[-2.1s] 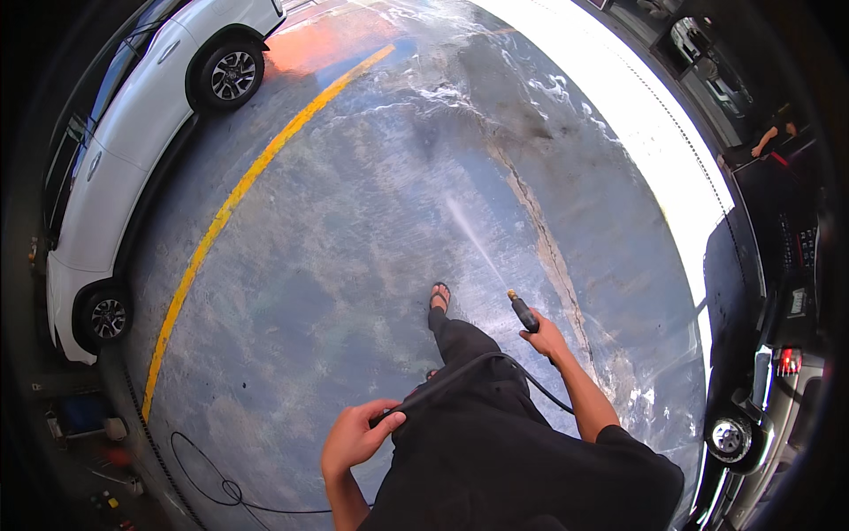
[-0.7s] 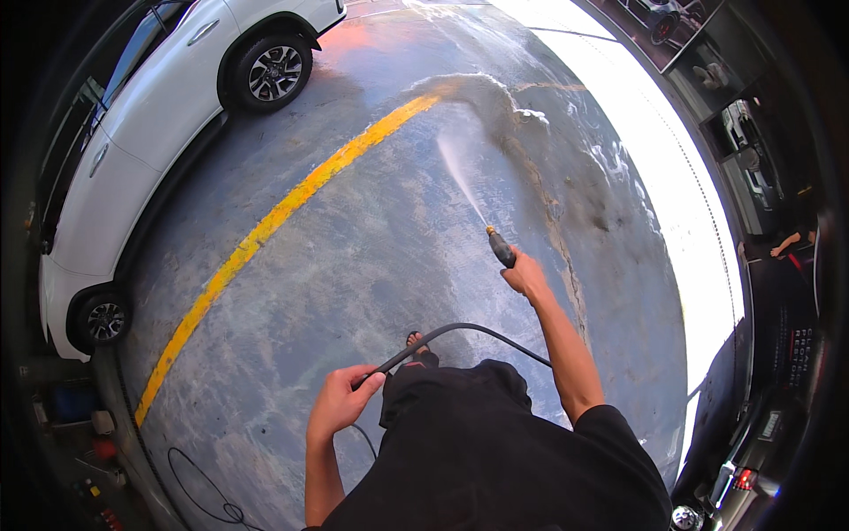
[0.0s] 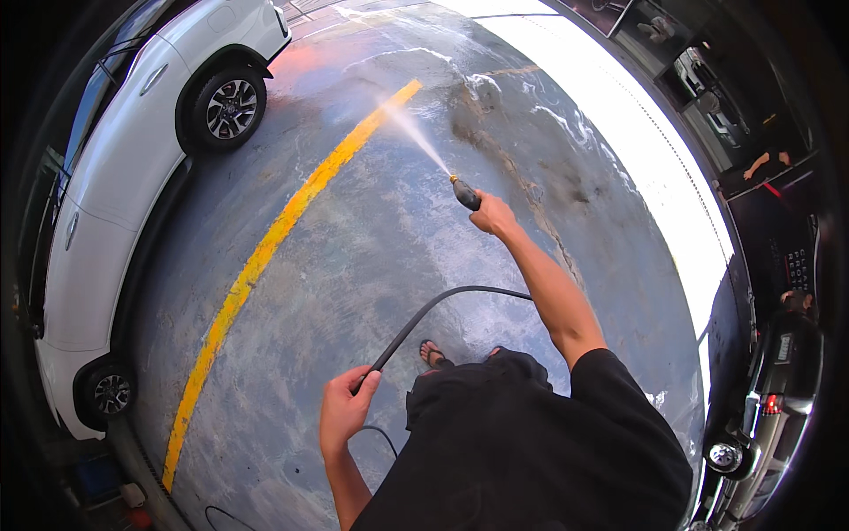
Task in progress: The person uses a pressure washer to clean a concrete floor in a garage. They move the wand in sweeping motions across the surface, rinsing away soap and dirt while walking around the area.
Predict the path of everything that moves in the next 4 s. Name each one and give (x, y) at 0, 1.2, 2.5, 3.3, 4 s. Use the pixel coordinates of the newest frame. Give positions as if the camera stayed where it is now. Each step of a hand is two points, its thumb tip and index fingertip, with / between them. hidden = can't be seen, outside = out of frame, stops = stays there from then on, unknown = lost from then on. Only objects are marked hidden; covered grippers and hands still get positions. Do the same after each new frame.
black pressure washer spray gun: (467, 195) (598, 379) (594, 386) (492, 424) (499, 415)
black pressure washer hose: (422, 312) (546, 365) (612, 346) (570, 306) (561, 301)
left hand: (376, 374)/(377, 372) (473, 358)/(471, 359) (578, 308)/(575, 305) (560, 293)/(553, 287) (550, 288)/(545, 286)
right hand: (480, 213)/(473, 192) (589, 386)/(589, 389) (588, 399)/(586, 399) (485, 416)/(484, 419) (493, 407)/(490, 412)

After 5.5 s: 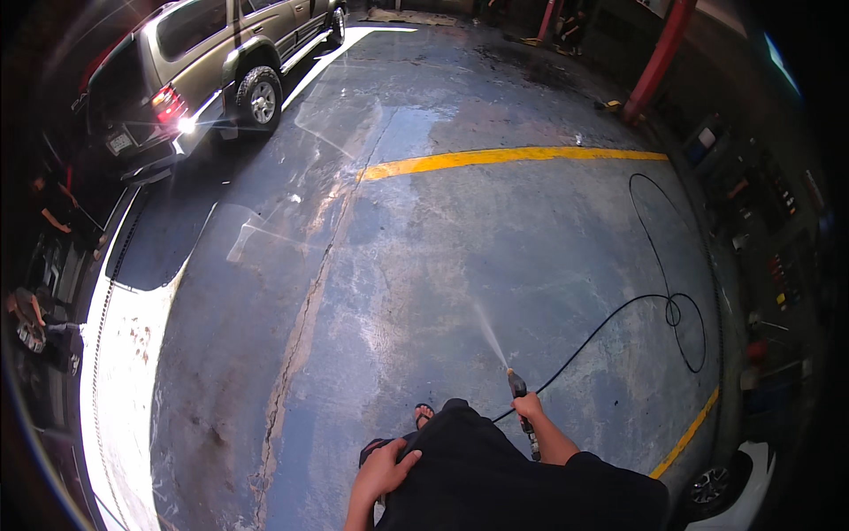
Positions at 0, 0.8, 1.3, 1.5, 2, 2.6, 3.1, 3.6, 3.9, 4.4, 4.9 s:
black pressure washer spray gun: (520, 393) (490, 347) (490, 318) (500, 295) (534, 235) (542, 192) (538, 167) (553, 127) (550, 107) (533, 86) (533, 88)
black pressure washer hose: (503, 416) (461, 307) (423, 257) (443, 230) (484, 174) (485, 122) (497, 91) (515, 68) (515, 61) (499, 55) (490, 53)
left hand: (418, 454)/(408, 454) (392, 320)/(382, 326) (403, 265)/(393, 276) (425, 237)/(416, 246) (479, 178)/(468, 187) (477, 121)/(472, 131) (481, 88)/(478, 97) (510, 66)/(507, 72) (511, 61)/(508, 66) (497, 56)/(494, 61) (489, 55)/(486, 59)
right hand: (513, 404)/(517, 406) (487, 361)/(491, 354) (486, 331)/(493, 322) (495, 307)/(499, 302) (530, 241)/(533, 245) (537, 199)/(539, 200) (532, 172)/(537, 173) (550, 131)/(551, 131) (542, 111)/(543, 112) (519, 93)/(521, 94) (506, 86)/(507, 86)

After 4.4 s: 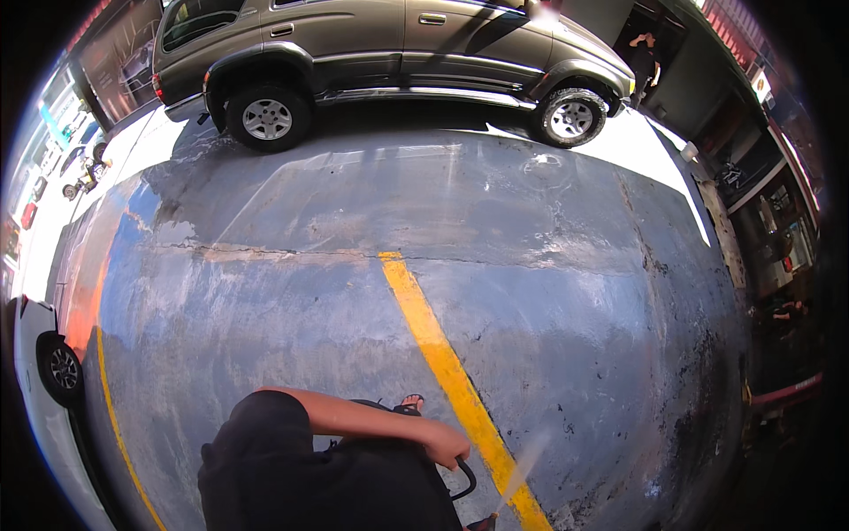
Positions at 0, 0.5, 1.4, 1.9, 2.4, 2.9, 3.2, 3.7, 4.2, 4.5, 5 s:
black pressure washer spray gun: (484, 524) (502, 520) (527, 512) outside outside outside outside outside outside outside outside
black pressure washer hose: (470, 475) (492, 448) (364, 501) outside outside outside outside outside outside outside outside
left hand: (453, 471)/(449, 462) (474, 448)/(471, 440) (449, 530)/(442, 519) outside outside outside outside outside outside outside outside
right hand: (465, 496)/(465, 500) (501, 469)/(505, 470) (513, 516)/(518, 514) outside outside outside outside outside outside outside outside

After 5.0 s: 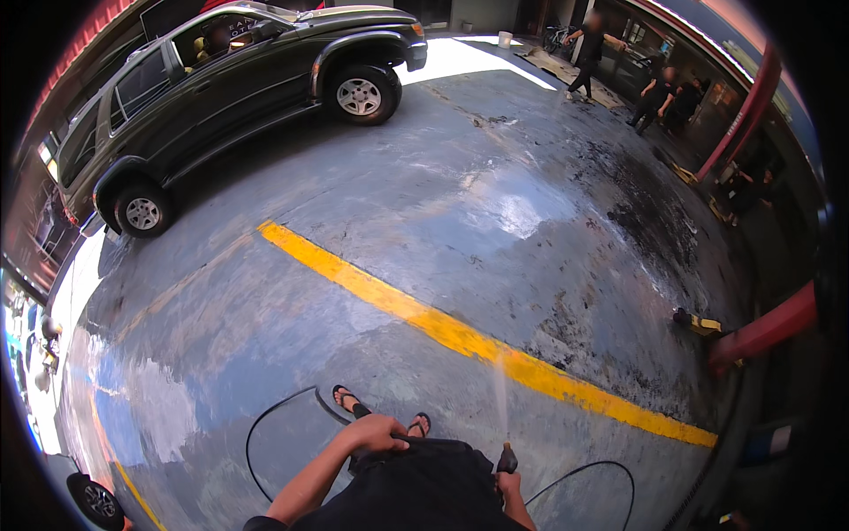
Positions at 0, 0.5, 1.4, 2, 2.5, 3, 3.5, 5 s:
black pressure washer hose: (333, 413) (340, 426) (348, 429) (352, 436) stops
left hand: (405, 447)/(404, 440) (413, 458)/(410, 451) (421, 459)/(413, 452) (425, 462)/(417, 454) (426, 461)/(418, 453) (430, 464)/(420, 457) (431, 464)/(423, 455) (423, 466)/(419, 455)

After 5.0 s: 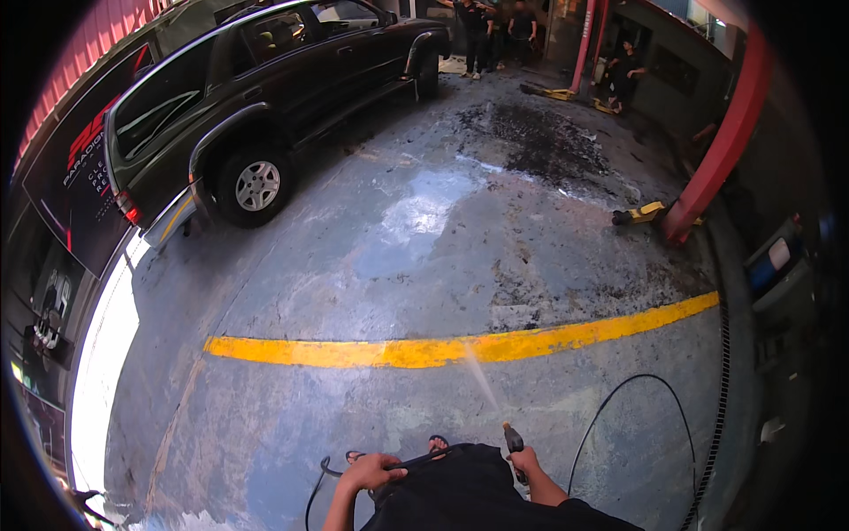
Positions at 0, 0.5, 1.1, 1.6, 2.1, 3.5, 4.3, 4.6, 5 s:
black pressure washer spray gun: (513, 442) (510, 432) (511, 434) (516, 428) (512, 432) (449, 383) (458, 395) (483, 341) (494, 280)
black pressure washer hose: (333, 473) (328, 462) (330, 462) (331, 464) (337, 465) (335, 412) (365, 313) (366, 278) (375, 206)
left hand: (404, 473)/(401, 465) (402, 461)/(395, 461) (405, 461)/(397, 462) (408, 462)/(401, 460) (415, 464)/(410, 458) (322, 426)/(324, 427) (332, 321)/(329, 330) (351, 281)/(347, 295) (363, 208)/(361, 221)
right hand: (507, 458)/(512, 458) (504, 449)/(509, 449) (506, 449)/(510, 451) (511, 443)/(515, 445) (510, 447)/(516, 450) (446, 398)/(452, 400) (446, 407)/(446, 407) (469, 355)/(472, 356) (478, 292)/(482, 294)

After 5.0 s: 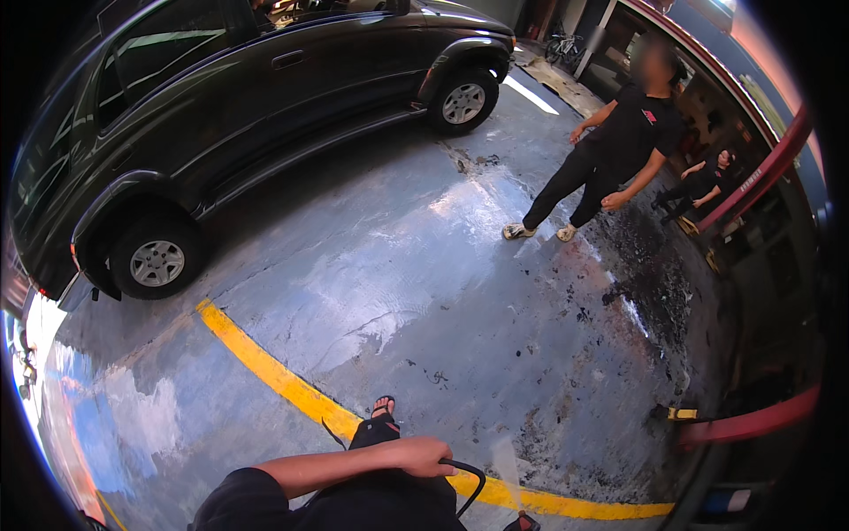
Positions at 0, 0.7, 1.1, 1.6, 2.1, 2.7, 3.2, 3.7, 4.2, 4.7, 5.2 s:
black pressure washer spray gun: (523, 523) (537, 498) (604, 452) (645, 374) (652, 320) (654, 292) (642, 289) (620, 280) (615, 267) (597, 224) (562, 183)
black pressure washer hose: (470, 469) (583, 418) (631, 367) (652, 296) (653, 268) (622, 311) (606, 298) (572, 305) (601, 249) (583, 208) (550, 176)
left hand: (454, 472)/(439, 466) (581, 411)/(557, 407) (626, 360)/(609, 365) (648, 290)/(637, 297) (649, 266)/(640, 273) (651, 278)/(645, 286) (639, 272)/(631, 279) (611, 271)/(602, 280) (595, 256)/(586, 268) (574, 211)/(571, 224) (549, 180)/(543, 190)
right hand: (501, 522)/(503, 527) (526, 498)/(525, 502) (593, 458)/(594, 462) (633, 379)/(636, 382) (647, 330)/(650, 331) (644, 289)/(647, 289) (635, 288)/(638, 287) (617, 291)/(621, 291) (617, 275)/(620, 276) (603, 233)/(606, 233) (568, 191)/(571, 190)

